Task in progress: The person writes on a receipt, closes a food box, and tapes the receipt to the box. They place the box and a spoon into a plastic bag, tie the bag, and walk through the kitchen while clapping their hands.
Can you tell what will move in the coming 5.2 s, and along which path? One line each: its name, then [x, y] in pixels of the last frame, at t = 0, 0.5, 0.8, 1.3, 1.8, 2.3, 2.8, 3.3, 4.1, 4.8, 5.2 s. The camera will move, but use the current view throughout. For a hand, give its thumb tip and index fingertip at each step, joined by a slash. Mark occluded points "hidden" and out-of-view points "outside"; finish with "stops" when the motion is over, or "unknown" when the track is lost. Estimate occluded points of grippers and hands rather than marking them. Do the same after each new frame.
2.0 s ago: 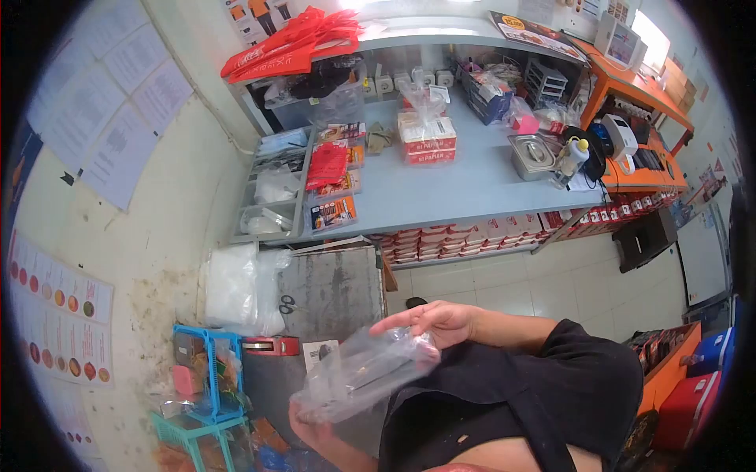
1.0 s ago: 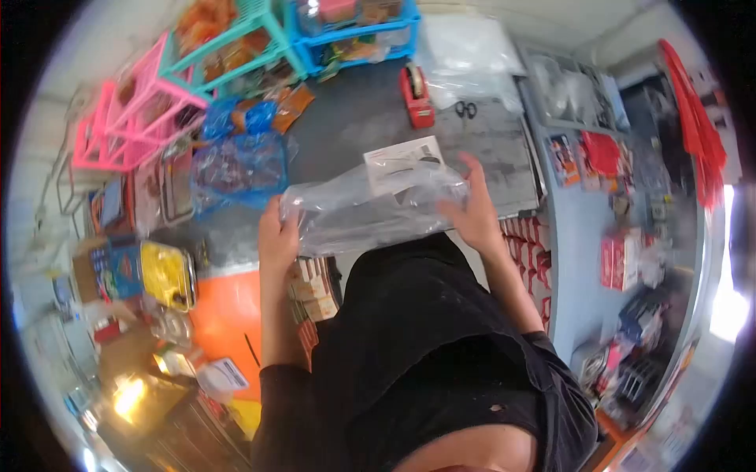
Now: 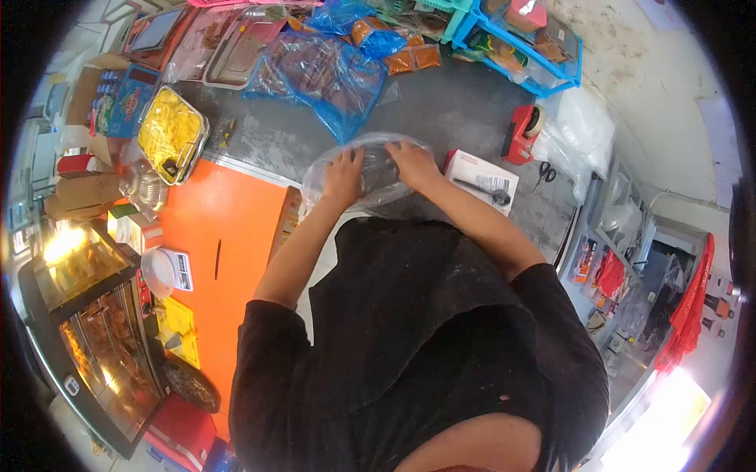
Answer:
clear plastic bag: [369, 175] [390, 157] [402, 159] [426, 156] [421, 161] [422, 161] [438, 160] [437, 169] [462, 175] [405, 167] [425, 163]
red and white food box with receipt: [481, 184] [481, 184] [482, 186] [516, 194] [416, 176] [420, 165] [424, 160] [437, 162] [446, 155] [379, 178] [412, 166]
black plastic spoon: [484, 191] [484, 191] [474, 192] [512, 201] [400, 183] [402, 170] [397, 165] [434, 175] [446, 147] hidden hidden
left hand: [363, 177]/[362, 149] [382, 168]/[385, 142] [395, 170]/[405, 127] [400, 149]/[393, 111] [365, 131]/[364, 137] [379, 153]/[377, 154] [436, 183]/[433, 177] [407, 158]/[403, 155] [378, 163]/[385, 152] [391, 197]/[380, 174] [372, 172]/[391, 173]
right hand: [400, 167]/[390, 145] [459, 191]/[465, 149] [475, 204]/[482, 168] [502, 208]/[525, 179] [412, 200]/[403, 159] [413, 185]/[410, 145] [406, 186]/[411, 149] [474, 170]/[460, 169] [537, 204]/[540, 187] [422, 168]/[426, 154] [440, 166]/[447, 142]

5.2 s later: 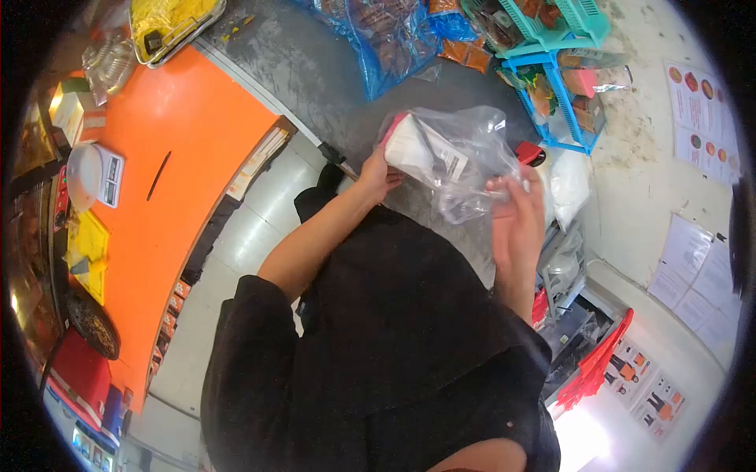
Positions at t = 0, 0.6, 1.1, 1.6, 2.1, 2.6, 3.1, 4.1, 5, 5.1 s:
clear plastic bag: [458, 159] [497, 239] [495, 295] [516, 296] [487, 239] [469, 189] [467, 198] [541, 194] [617, 357] [618, 345]
red and white food box with receipt: [425, 151] [446, 195] [445, 235] [453, 236] [453, 226] [471, 181] [471, 181] [544, 248] [597, 355] [603, 344]
black plastic spoon: hidden [452, 193] [443, 247] [451, 240] [461, 230] [490, 190] hidden hidden hidden hidden
left hand: [383, 139]/[396, 147] [444, 136]/[475, 168] [469, 172]/[492, 212] [486, 181]/[504, 220] [412, 124]/[419, 135] [477, 202]/[480, 166] [479, 211]/[505, 177] [557, 170]/[541, 172] [621, 336]/[626, 317] [618, 327]/[623, 310]
right hand: [513, 180]/[523, 162] [594, 332]/[611, 282] [549, 415]/[556, 377] [604, 440]/[649, 350] [622, 353]/[602, 257] [530, 214]/[521, 179] [419, 185]/[448, 167] [508, 251]/[519, 251] [575, 350]/[602, 328] [581, 346]/[596, 318]

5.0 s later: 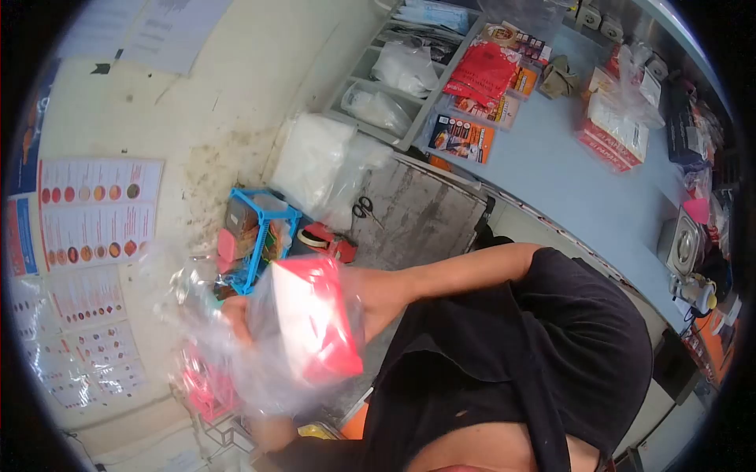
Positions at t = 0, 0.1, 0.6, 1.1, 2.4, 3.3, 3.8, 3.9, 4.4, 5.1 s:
clear plastic bag: [266, 330] [264, 298] [356, 266] [376, 263] [359, 260] [358, 252] [374, 258] [379, 255] [370, 258] [352, 269]
red and white food box with receipt: [314, 319] [304, 270] [358, 249] [325, 312] stops
left hand: [259, 300]/[249, 283] [266, 268]/[255, 255] [348, 275]/[344, 274] [378, 273]/[368, 275] [366, 255]/[370, 255] [368, 262]/[361, 266] [376, 272]/[373, 273] [376, 272]/[372, 271] [370, 275]/[367, 276] [360, 265]/[360, 267]
right hand: [347, 347]/[298, 302] [344, 318]/[306, 292] [353, 102]/[351, 102] [354, 96]/[357, 93] [370, 271]/[365, 264] [374, 249]/[378, 248] [378, 254]/[373, 253] [382, 254]/[378, 253] [375, 259]/[370, 259] [370, 266]/[369, 263]

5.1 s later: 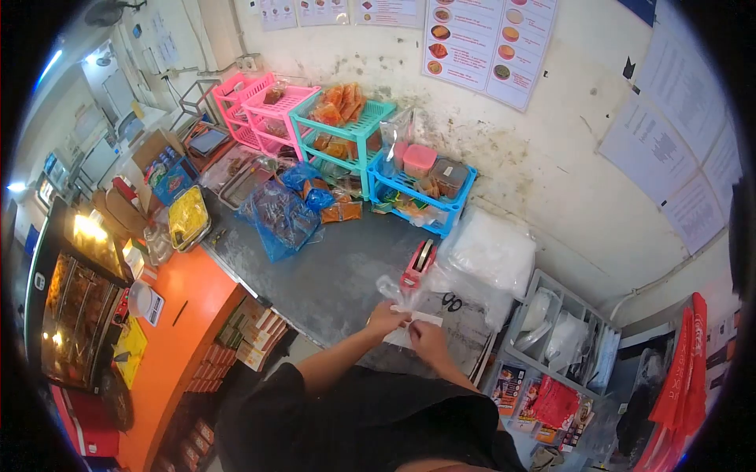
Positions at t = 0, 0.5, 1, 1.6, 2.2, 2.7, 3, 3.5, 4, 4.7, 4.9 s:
clear plastic bag: [404, 304] [409, 305] [413, 304] [414, 304] [414, 304] [415, 303] [415, 304] [417, 305] [423, 352] [410, 465] outside
red and white food box with receipt: [411, 327] [411, 327] [411, 327] [411, 327] [411, 327] [411, 327] [411, 327] [411, 327] [419, 343] outside outside
left hand: [406, 311]/[400, 306] [414, 317]/[410, 328] [417, 327]/[418, 323] [414, 329]/[411, 325] [414, 331]/[410, 327] [414, 331]/[414, 327] [411, 327]/[412, 324] [416, 328]/[411, 321] [409, 365]/[418, 359] [434, 422]/[442, 438] outside
right hand: [411, 327]/[413, 325] [413, 333]/[413, 332] [421, 325]/[420, 327] [425, 326]/[422, 325] [420, 329]/[419, 326] [421, 335]/[424, 328] [420, 336]/[420, 331] [415, 342]/[416, 337] [410, 343]/[443, 332] [405, 442]/[429, 436] outside

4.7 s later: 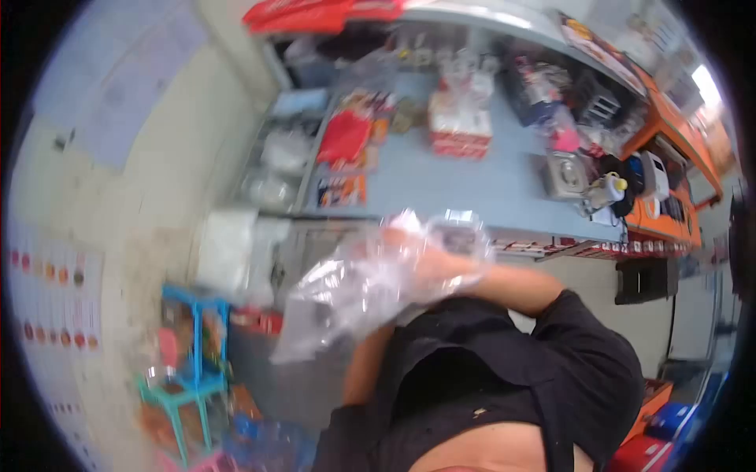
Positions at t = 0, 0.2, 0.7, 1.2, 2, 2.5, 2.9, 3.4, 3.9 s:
clear plastic bag: [378, 283] [470, 216] [538, 129] [522, 77] [520, 130] [470, 128] [467, 148] [466, 160] [501, 168]
red and white food box with receipt: [384, 254] [482, 189] [542, 110] [510, 78] [511, 131] [468, 128] [467, 147] [471, 164] [504, 172]
black plastic spoon: hidden hidden hidden hidden hidden hidden hidden [475, 165] [505, 170]
left hand: [365, 261]/[384, 242] [427, 222]/[442, 211] [487, 149]/[497, 148] [505, 155]/[507, 130] [446, 165]/[455, 175] [427, 160]/[429, 165] [426, 168]/[426, 168] [415, 184]/[407, 185] [535, 248]/[526, 250]
right hand: [374, 289]/[359, 270] [451, 224]/[437, 197] [521, 148]/[511, 125] [513, 112]/[509, 96] [518, 158]/[516, 156] [489, 146]/[493, 146] [494, 157]/[485, 166] [496, 168]/[494, 175] [601, 294]/[601, 296]

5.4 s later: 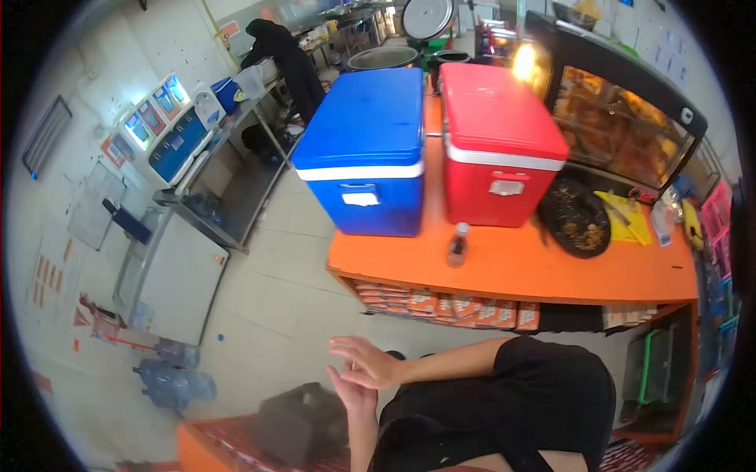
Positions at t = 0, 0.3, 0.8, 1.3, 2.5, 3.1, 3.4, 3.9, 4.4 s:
left hand: [319, 366]/[347, 341] [222, 305]/[245, 285] [175, 228]/[191, 217] [217, 157]/[231, 157] [291, 65]/[301, 69] [316, 42]/[325, 44] [333, 33]/[341, 36] [376, 26]/[382, 33] [422, 22]/[426, 30]
right hand: [343, 369]/[334, 343] [221, 300]/[217, 276] [175, 240]/[178, 224] [223, 126]/[229, 117] [294, 54]/[297, 51] [314, 40]/[319, 39] [331, 30]/[336, 29] [383, 14]/[389, 13] [417, 21]/[422, 22]

